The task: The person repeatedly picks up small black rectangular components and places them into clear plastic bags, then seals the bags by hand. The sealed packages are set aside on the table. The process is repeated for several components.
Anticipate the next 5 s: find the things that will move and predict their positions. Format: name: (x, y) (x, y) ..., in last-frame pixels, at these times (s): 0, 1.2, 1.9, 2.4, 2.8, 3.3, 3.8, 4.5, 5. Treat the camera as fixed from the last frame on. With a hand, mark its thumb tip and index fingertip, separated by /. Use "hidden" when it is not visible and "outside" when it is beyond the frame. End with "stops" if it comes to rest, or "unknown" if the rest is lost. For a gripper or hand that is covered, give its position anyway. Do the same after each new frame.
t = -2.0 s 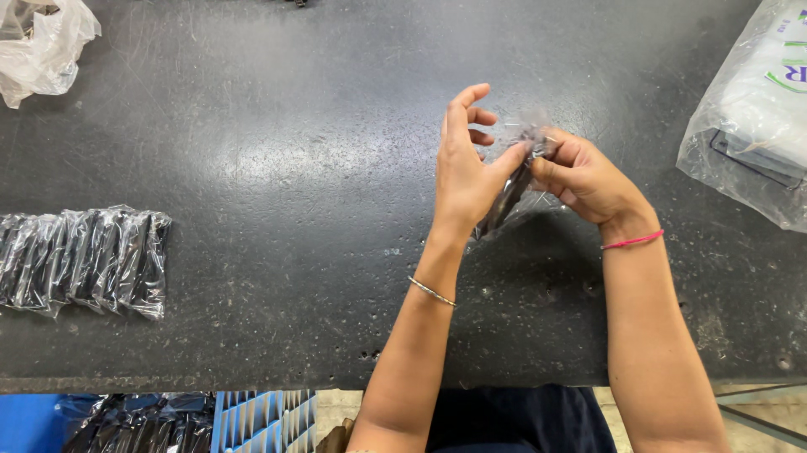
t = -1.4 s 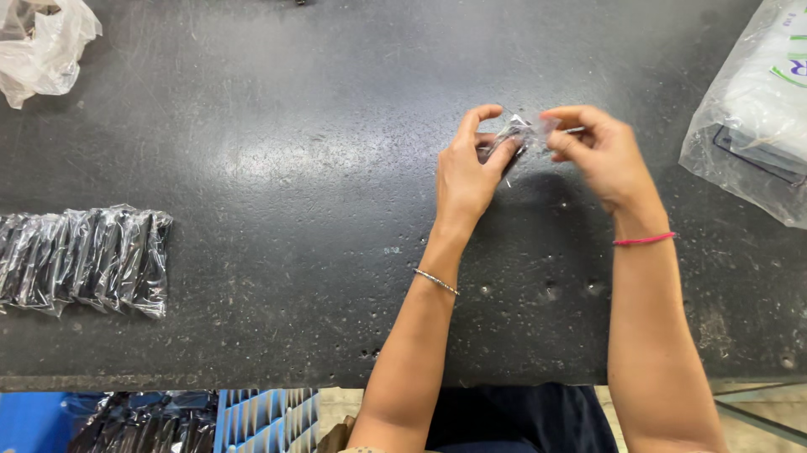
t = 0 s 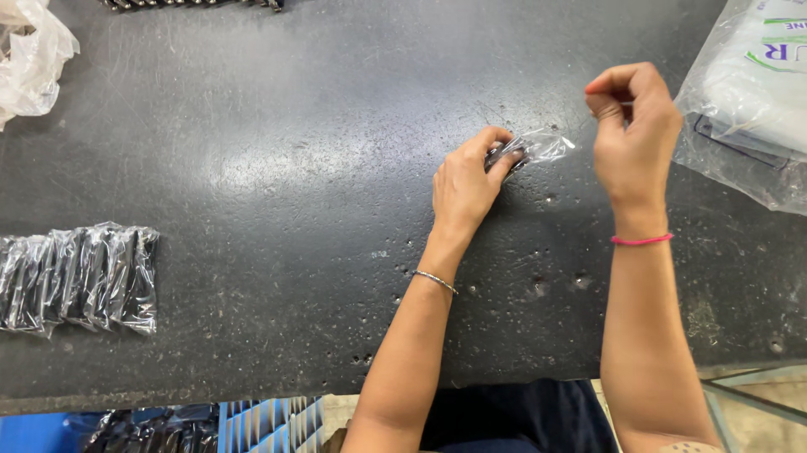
left hand: (517, 153)/(505, 136) (520, 153)/(506, 138) (507, 148)/(498, 132) (508, 147)/(496, 134) (506, 150)/(492, 114) (499, 148)/(509, 122) (501, 145)/(510, 119) (504, 146)/(504, 120) (494, 154)/(511, 122)
right hand: (589, 93)/(589, 93) (555, 128)/(555, 121) (532, 136)/(522, 128) (522, 135)/(513, 123) (524, 128)/(514, 118) (521, 132)/(523, 124) (526, 130)/(515, 125) (521, 134)/(510, 126) (515, 129)/(512, 123)

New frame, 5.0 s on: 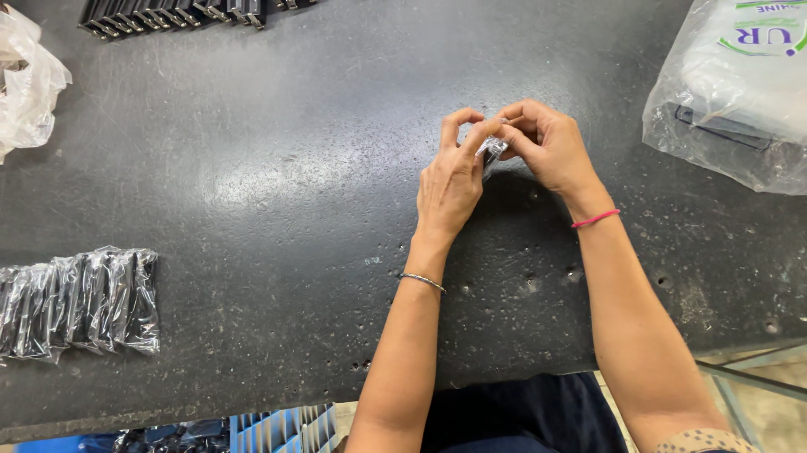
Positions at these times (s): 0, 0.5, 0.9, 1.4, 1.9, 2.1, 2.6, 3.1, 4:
black component wrapped in clear plastic: (492, 150) (489, 144) (490, 143) (490, 142) (492, 147) (493, 146) (493, 151) (488, 153) (474, 148)
left hand: (479, 154)/(492, 120) (483, 147)/(489, 123) (483, 145)/(487, 124) (484, 146)/(481, 114) (487, 149)/(490, 123) (489, 151)/(488, 122) (483, 153)/(496, 127) (486, 154)/(489, 144) (484, 144)/(468, 129)
right hand: (498, 128)/(495, 121) (500, 127)/(490, 122) (507, 132)/(490, 121) (502, 135)/(490, 125) (504, 129)/(492, 126) (504, 131)/(493, 127) (502, 130)/(491, 128) (499, 128)/(488, 130) (491, 144)/(481, 126)

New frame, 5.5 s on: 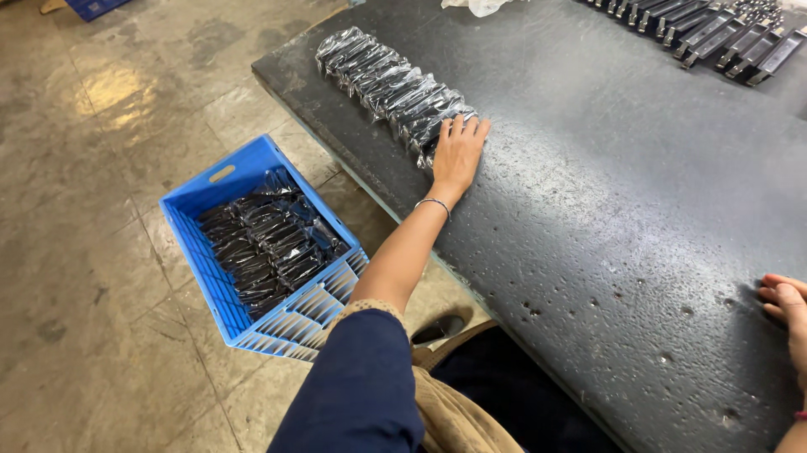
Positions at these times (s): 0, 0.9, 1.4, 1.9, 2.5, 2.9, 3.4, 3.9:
black rectangular component: hidden outside outside outside (724, 298) (699, 300) (707, 299) (710, 299)
left hand: (481, 131)/(491, 111) (693, 171)/(672, 139) (723, 172)/(720, 162) (731, 171)/(730, 169) (786, 233)/(792, 233) (770, 246)/(774, 248) (779, 241)/(781, 243) (780, 242)/(781, 244)
right hand: (778, 264)/(761, 262) (725, 250)/(776, 230) (778, 104)/outside (798, 99)/outside (718, 327)/(732, 315) outside outside outside

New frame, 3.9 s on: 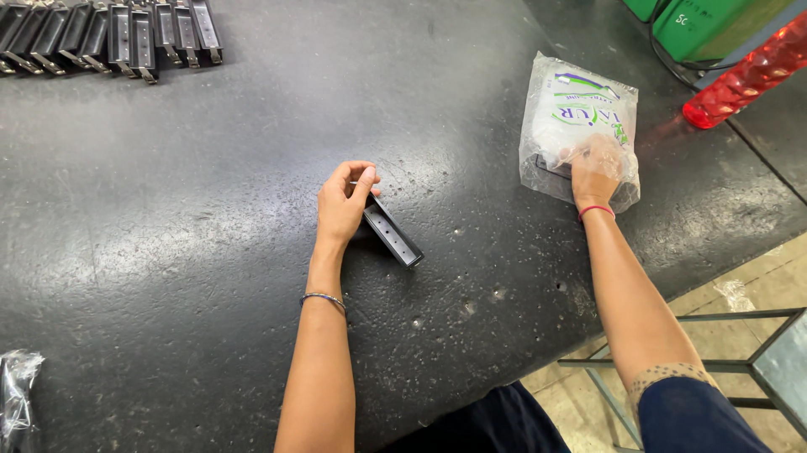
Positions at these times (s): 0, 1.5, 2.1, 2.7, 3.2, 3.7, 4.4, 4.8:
small clear plastic bag: hidden (492, 276) (465, 255) (321, 198) (325, 226) (322, 228) (331, 212) (379, 224)
small clear plastic bag: hidden hidden (496, 288) (536, 236) (489, 230) (520, 171) (533, 183) (533, 183)
left hand: (373, 166)/(374, 163) (491, 238)/(488, 215) (474, 207)/(450, 212) (268, 158)/(290, 180) (253, 166)/(271, 187) (255, 163)/(272, 183) (300, 151)/(307, 149) (346, 156)/(356, 158)
right hand: (564, 134)/(577, 135) (513, 232)/(509, 229) (497, 244)/(515, 210) (537, 238)/(548, 205) (467, 243)/(474, 200) (524, 135)/(561, 129) (402, 167)/(388, 161) (387, 200)/(363, 179)

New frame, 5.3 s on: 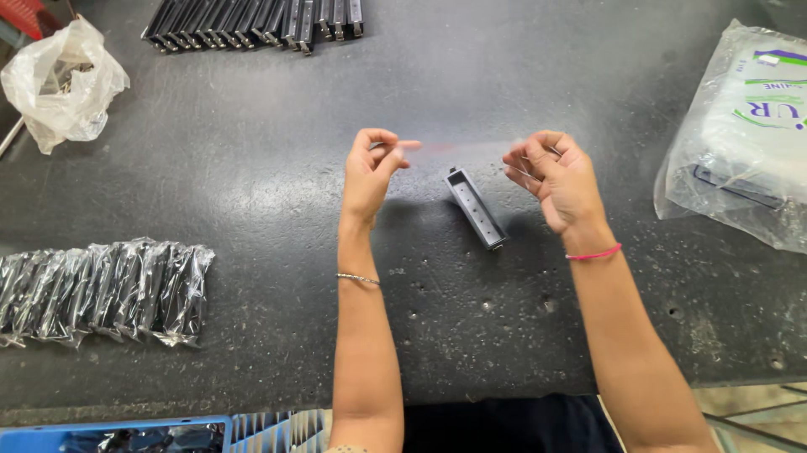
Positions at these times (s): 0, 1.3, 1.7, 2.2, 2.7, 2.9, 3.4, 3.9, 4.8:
small clear plastic bag: (464, 164) (482, 245) (486, 237) (481, 243) (488, 239) (488, 241) (508, 238) (494, 229) (492, 238)
left hand: (394, 147)/(390, 132) (475, 154)/(473, 156) (484, 148)/(482, 161) (484, 152)/(480, 159) (484, 152)/(482, 161) (476, 155)/(474, 156) (492, 150)/(488, 169) (455, 148)/(457, 152) (476, 154)/(476, 155)
right hand: (532, 144)/(532, 141) (499, 158)/(499, 165) (510, 148)/(510, 169) (497, 159)/(502, 165) (501, 153)/(508, 163) (493, 164)/(500, 164) (516, 144)/(516, 166) (521, 148)/(522, 150) (507, 153)/(517, 138)

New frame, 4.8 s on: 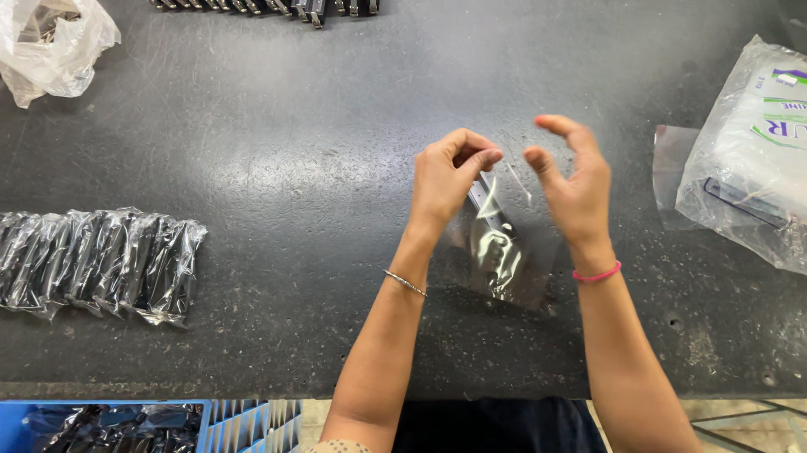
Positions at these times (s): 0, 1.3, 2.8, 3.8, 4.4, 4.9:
small clear plastic bag: (501, 237) (499, 258) (666, 164) (458, 156) (411, 167) (425, 154)
left hand: (492, 150)/(492, 150) (491, 135)/(490, 153) (591, 227)/(574, 247) (414, 136)/(406, 140) (478, 213)/(466, 134) (476, 166)/(460, 120)
right hand: (529, 151)/(540, 137) (538, 172)/(523, 177) (624, 116)/(677, 109) (470, 218)/(499, 124) (462, 220)/(463, 155) (471, 197)/(481, 141)

